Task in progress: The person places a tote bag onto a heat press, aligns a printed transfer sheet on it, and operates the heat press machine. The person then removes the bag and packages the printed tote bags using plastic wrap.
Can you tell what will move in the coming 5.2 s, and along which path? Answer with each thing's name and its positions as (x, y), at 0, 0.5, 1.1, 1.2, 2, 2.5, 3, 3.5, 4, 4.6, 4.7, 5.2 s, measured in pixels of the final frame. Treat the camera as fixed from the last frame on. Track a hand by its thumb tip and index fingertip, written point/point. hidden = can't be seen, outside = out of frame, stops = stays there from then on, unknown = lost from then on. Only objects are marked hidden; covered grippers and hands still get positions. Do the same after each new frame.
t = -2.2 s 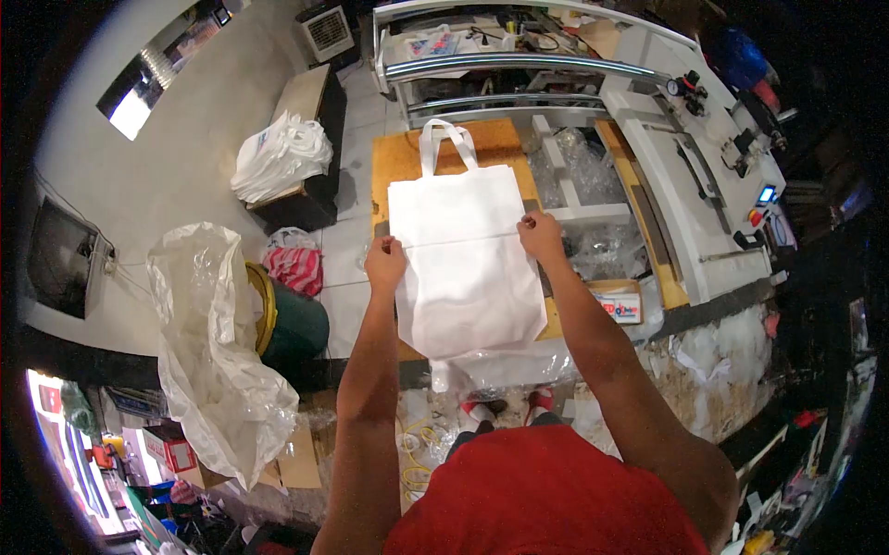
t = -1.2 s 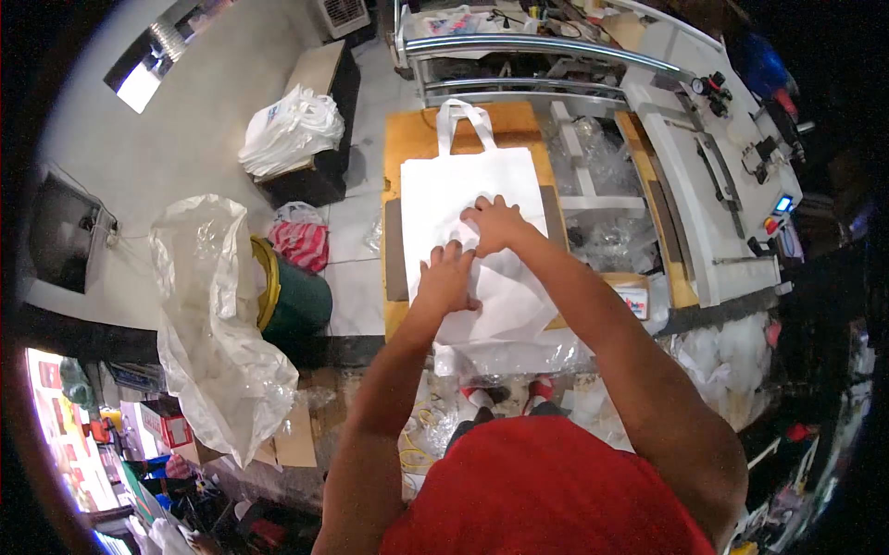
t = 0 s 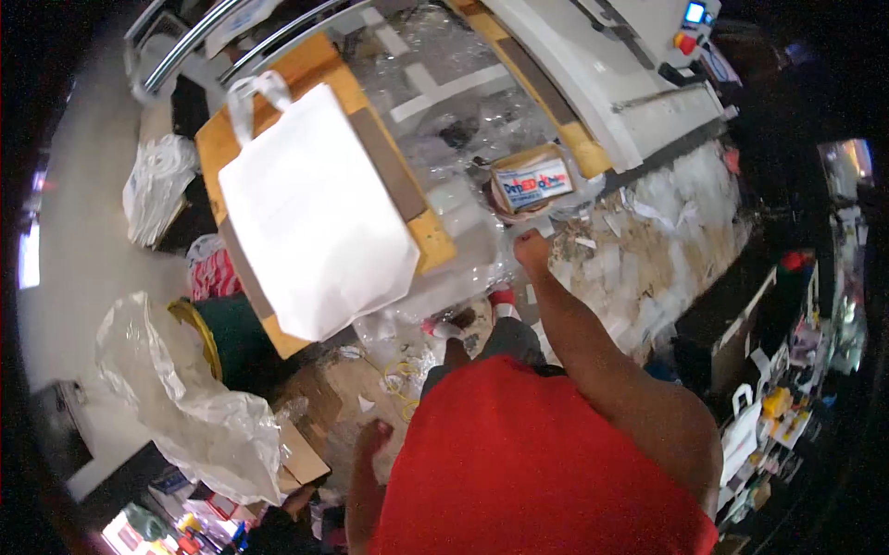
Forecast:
printed logo transfer sheet: (535, 183) (530, 181) (526, 183) (527, 182) (286, 240) (285, 220) (296, 216) stops
sliding heat press head with control panel: (618, 55) (618, 55) (618, 55) (618, 55) (618, 55) (618, 55) (618, 55) (618, 55) (618, 55) (618, 55) (601, 19) (590, 21)
left hand: (389, 419)/(384, 421) (437, 465)/(435, 464) (446, 434)/(442, 429) (446, 407)/(441, 400) (254, 335)/(252, 326) (261, 295)/(251, 282) (266, 279)/(249, 262) (268, 274)/(248, 257) (265, 286)/(244, 268) (253, 369)/(235, 363) (284, 388)/(268, 382) (367, 436)/(365, 438)
right hand: (517, 231)/(522, 233) (531, 180)/(525, 165) (536, 164)/(534, 158) (542, 179)/(541, 175) (257, 214)/(255, 210) (312, 197)/(306, 179) (349, 216)/(346, 193) (344, 214)/(342, 191) (390, 191)/(387, 167) (641, 86)/(660, 72) (667, 75)/(696, 62) (652, 75)/(673, 64)

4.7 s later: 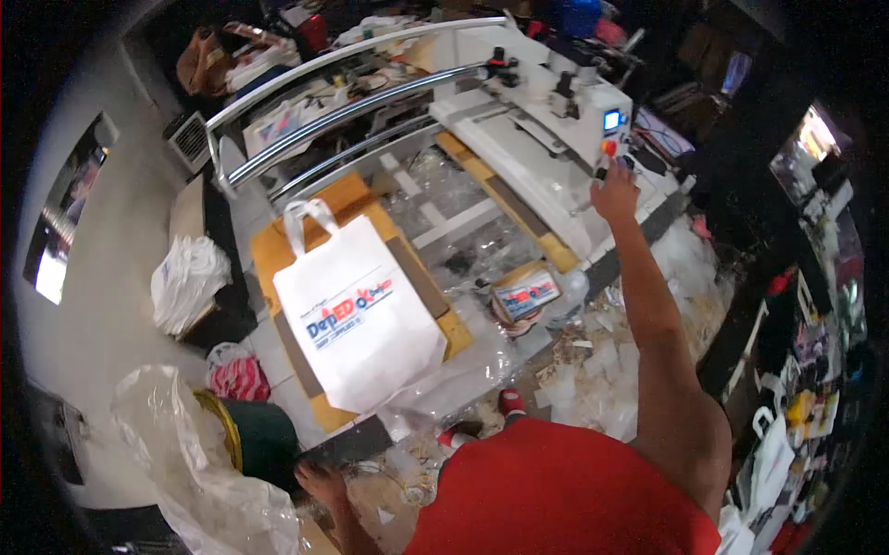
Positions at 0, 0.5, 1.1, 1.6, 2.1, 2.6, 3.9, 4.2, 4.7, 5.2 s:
sliding heat press head with control panel: (556, 146) (549, 151) (477, 205) (388, 263) (352, 296) stops
left hand: (322, 463)/(305, 457) (396, 526)/(393, 529) (409, 497)/(408, 498) (426, 515)/(422, 516) (442, 528)/(447, 526) (530, 516)/(529, 518) (613, 499)/(609, 497) (611, 457)/(601, 455) (628, 433)/(619, 434) (629, 447)/(623, 447)
right hand: (598, 177)/(615, 159) (591, 180)/(603, 166) (514, 238)/(525, 225) (413, 319)/(400, 296) (487, 376)/(482, 364) (610, 355)/(613, 351) (621, 192)/(623, 190) (611, 199)/(608, 193) (615, 197)/(613, 192) (562, 340)/(556, 333)

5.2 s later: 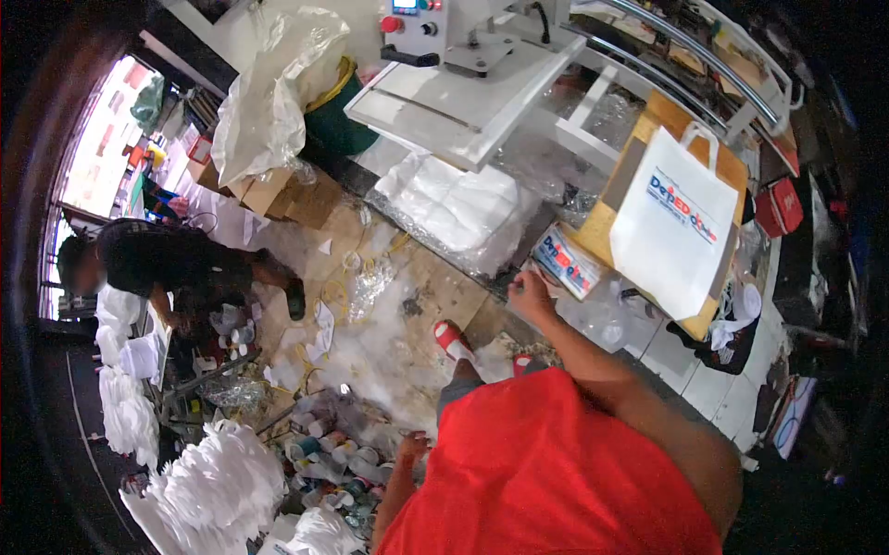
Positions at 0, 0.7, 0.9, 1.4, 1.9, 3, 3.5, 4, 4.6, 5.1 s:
clear plastic wrap: (469, 216) (453, 211) (453, 207) (477, 234) (475, 248) (477, 253) (476, 243) (480, 245) (490, 246) (507, 242)
left hand: (424, 430)/(425, 425) (369, 419)/(371, 417) (376, 361)/(379, 359) (417, 316)/(419, 312) (460, 226)/(457, 202) (468, 240)/(460, 214) unknown
right hand: (512, 284)/(517, 274) (455, 230)/(453, 224) (456, 218)/(459, 216) (495, 253)/(496, 263) (486, 286)/(485, 287) (476, 288)/(471, 291) (488, 284)/(486, 281) (503, 286)/(527, 279) (522, 272)/(543, 261) (560, 268)/(575, 265)

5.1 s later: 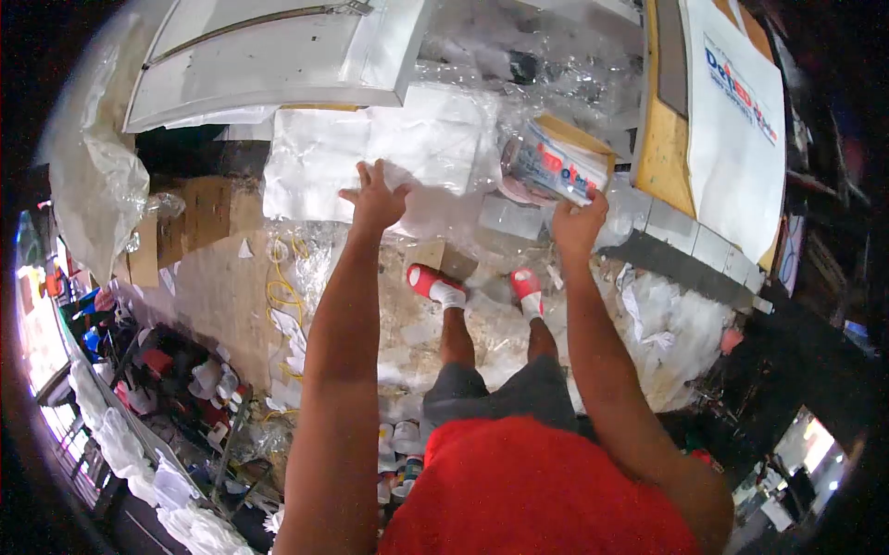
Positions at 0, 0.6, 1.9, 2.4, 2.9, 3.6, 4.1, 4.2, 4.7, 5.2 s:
tied bundle of blank white tote bags: (382, 160) (382, 160) (397, 179) (437, 360) (458, 268) (389, 144) (398, 133) stops
clear plastic wrap: (465, 166) (460, 177) (391, 192) (428, 339) (298, 432) (376, 392) (364, 409) (334, 400) (422, 368) (404, 247)
left hand: (405, 184)/(376, 159) (351, 174)/(354, 157) (266, 200)/(273, 201) (317, 382)/(317, 377) (316, 510)/(310, 514) (367, 450)/(359, 436) (325, 383)/(325, 375) (316, 376)/(316, 366) (415, 364)/(422, 358) (381, 299)/(398, 289)
right hand: (572, 195)/(592, 185) (573, 161)/(606, 146) (352, 193)/(373, 167) (432, 421)/(445, 413) (410, 333)/(442, 347) (329, 126)/(355, 127) (419, 453)/(382, 424) (413, 448)/(383, 419) (415, 323)/(417, 285) (436, 259)/(428, 223)

